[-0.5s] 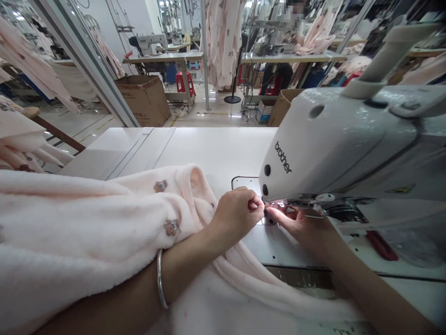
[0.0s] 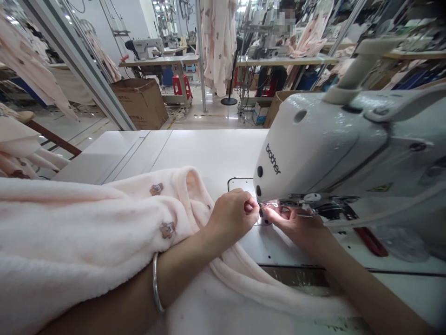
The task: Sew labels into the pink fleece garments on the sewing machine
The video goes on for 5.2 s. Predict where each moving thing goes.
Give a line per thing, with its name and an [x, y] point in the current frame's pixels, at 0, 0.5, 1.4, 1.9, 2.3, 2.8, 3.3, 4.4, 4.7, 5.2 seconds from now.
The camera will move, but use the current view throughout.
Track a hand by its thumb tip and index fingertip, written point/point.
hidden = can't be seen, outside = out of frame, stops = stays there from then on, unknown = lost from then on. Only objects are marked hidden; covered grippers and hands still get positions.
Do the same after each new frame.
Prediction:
pink fleece garment with bear print: [129, 239] [129, 239] [129, 239] [129, 239] [129, 239] [129, 239] [129, 239] [129, 239] [129, 239] [138, 268]
left hand: [253, 210]/[251, 214] [267, 216]/[266, 219] [252, 207]/[253, 212] [252, 208]/[252, 213] [252, 208]/[252, 214] [253, 207]/[253, 214] [253, 207]/[252, 213] [238, 196]/[244, 196] [255, 243]/[259, 243] [303, 324]/[283, 303]
right hand: [271, 211]/[267, 215] [287, 222]/[281, 225] unknown

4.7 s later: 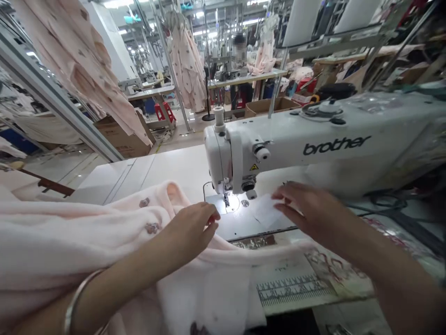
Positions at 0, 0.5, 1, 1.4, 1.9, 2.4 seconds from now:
pink fleece garment with bear print: [125, 242] [133, 255] [137, 247] [140, 248] [147, 239] [151, 243]
left hand: [214, 222]/[218, 223] [238, 260]/[231, 254] [235, 258]/[225, 264] [236, 258]/[233, 244] [251, 244]/[238, 247] [247, 240]/[244, 246]
right hand: [276, 205]/[271, 204] [277, 250]/[274, 253] [266, 258]/[271, 268] [260, 251]/[257, 253] [260, 244]/[261, 240] [262, 241]/[263, 237]

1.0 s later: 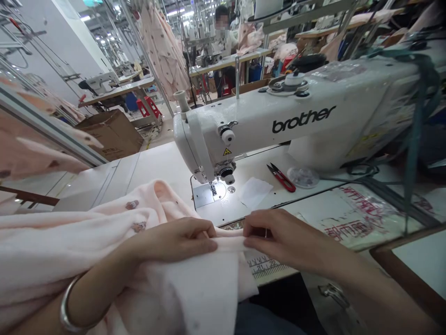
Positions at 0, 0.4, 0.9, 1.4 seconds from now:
pink fleece garment with bear print: [125, 247] [130, 247] [135, 238] [140, 241]
left hand: [219, 243]/[211, 249] [222, 242]/[220, 229] [234, 227]/[224, 232] [231, 224]/[229, 230]
right hand: [249, 238]/[253, 246] [244, 233]/[242, 234] [242, 226]/[244, 222] [244, 223]/[246, 219]

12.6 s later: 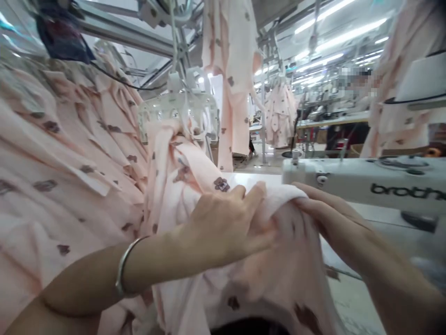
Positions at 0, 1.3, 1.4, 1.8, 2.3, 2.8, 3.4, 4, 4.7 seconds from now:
pink fleece garment with bear print: [226, 247] [226, 223] [218, 216] [220, 206] [228, 210] [236, 213] [248, 216] [249, 216] [238, 210]
left hand: [266, 217]/[253, 185] [252, 183]/[258, 184] [252, 194]/[253, 199] [252, 197]/[254, 199] [280, 245]/[270, 243] [305, 271]/[306, 266] [314, 256]/[303, 259] [315, 255]/[309, 259] [306, 245]/[302, 251]

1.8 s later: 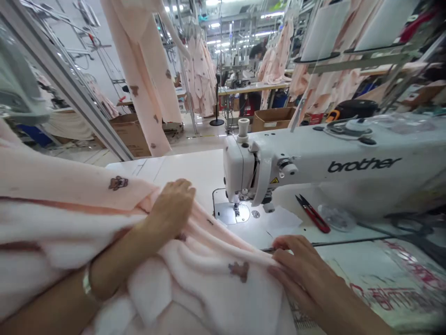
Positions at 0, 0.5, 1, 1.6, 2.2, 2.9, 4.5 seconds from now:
pink fleece garment with bear print: [136, 251] [153, 254] [169, 254] [191, 254] [192, 254] [172, 249] [160, 229]
left hand: [190, 203]/[194, 202] [240, 266]/[227, 266] [270, 282]/[268, 273] [279, 266]/[265, 266] [281, 266]/[269, 263] [270, 258]/[264, 261] [235, 212]/[227, 219]
right hand: [278, 269]/[279, 279] [298, 290]/[302, 301] [298, 282]/[299, 284] [294, 272]/[294, 266] [295, 269]/[296, 263] [279, 259]/[282, 263] [247, 211]/[245, 208]

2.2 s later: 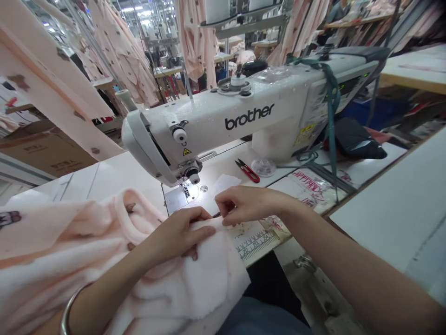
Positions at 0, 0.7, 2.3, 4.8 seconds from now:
pink fleece garment with bear print: [122, 259] [96, 265] [90, 250] [67, 252]
left hand: [217, 227]/[213, 229] [206, 225]/[206, 230] [182, 198]/[174, 207] unknown
right hand: [229, 225]/[229, 219] [216, 222]/[219, 225] [193, 192]/[193, 190] [199, 217]/[184, 214]

